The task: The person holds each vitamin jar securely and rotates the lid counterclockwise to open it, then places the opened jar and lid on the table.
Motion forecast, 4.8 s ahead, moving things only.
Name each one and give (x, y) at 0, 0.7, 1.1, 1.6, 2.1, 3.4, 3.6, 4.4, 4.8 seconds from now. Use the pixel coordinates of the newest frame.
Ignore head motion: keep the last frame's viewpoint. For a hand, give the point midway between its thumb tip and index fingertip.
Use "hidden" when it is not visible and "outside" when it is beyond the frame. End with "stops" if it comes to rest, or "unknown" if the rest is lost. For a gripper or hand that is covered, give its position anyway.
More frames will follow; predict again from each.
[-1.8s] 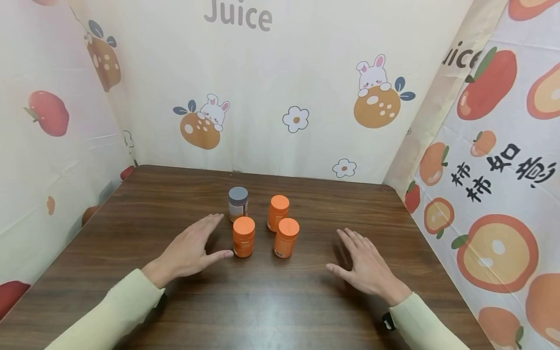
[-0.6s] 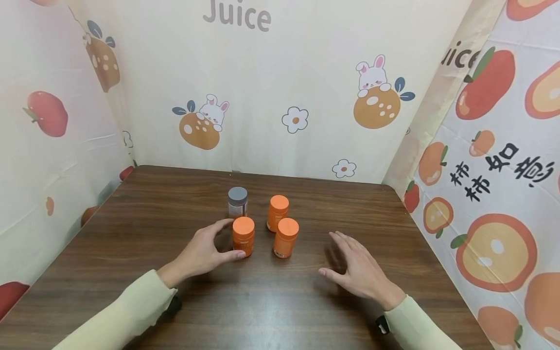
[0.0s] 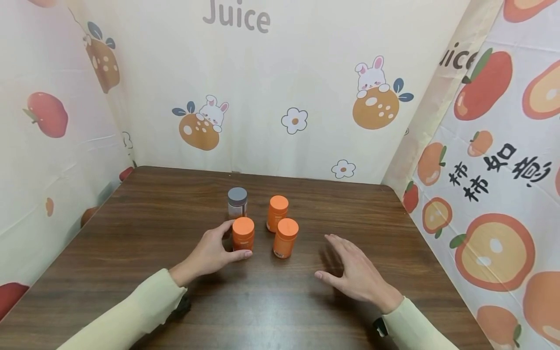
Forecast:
orange vitamin jar: (243, 243) (244, 242) (244, 243) (245, 247) (248, 253) (257, 267) (258, 268) (262, 272) (263, 273)
orange jar lid: (243, 227) (244, 227) (245, 228) (246, 233) (250, 239) (264, 256) (266, 258) (274, 264) (276, 266)
left hand: (245, 237) (246, 239) (246, 239) (249, 245) (252, 250) (264, 267) (266, 268) (272, 276) (274, 278)
right hand: (322, 255) (318, 258) (316, 261) (312, 265) (308, 267) (297, 272) (294, 272) (280, 271) (273, 270)

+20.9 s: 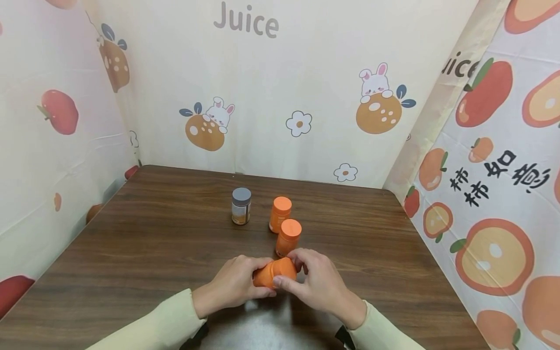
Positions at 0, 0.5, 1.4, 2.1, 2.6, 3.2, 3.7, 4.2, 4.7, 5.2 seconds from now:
orange vitamin jar: (266, 275) (267, 275) (267, 275) (269, 274) (268, 272) (265, 270) (265, 269) (262, 266) (259, 261) (253, 255)
orange jar lid: (284, 268) (285, 269) (289, 267) (303, 260) (313, 257) (321, 252) (326, 247) (329, 244) stops
left hand: (277, 287) (277, 286) (276, 285) (275, 284) (274, 281) (270, 279) (269, 278) (267, 274) (263, 267) (258, 261)
right hand: (280, 274) (279, 273) (283, 270) (299, 265) (310, 260) (320, 254) (324, 251) (329, 247) (331, 244) (332, 244)

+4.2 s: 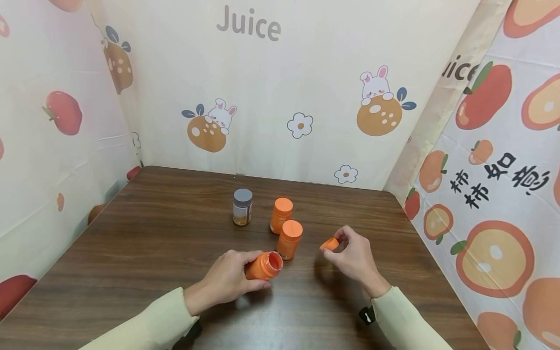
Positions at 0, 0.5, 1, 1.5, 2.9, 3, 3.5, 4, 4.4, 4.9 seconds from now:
orange vitamin jar: (263, 266) (261, 262) (255, 255) (250, 249) (233, 232) (231, 231) (222, 226) (214, 222) (208, 217) (202, 215)
left hand: (268, 275) (265, 268) (259, 261) (255, 255) (235, 237) (234, 235) (224, 227) (216, 221) (210, 216) (203, 213)
right hand: (330, 248) (332, 245) (333, 245) (333, 247) (332, 245) (332, 246) (326, 252) (320, 258) (317, 263) (315, 265)

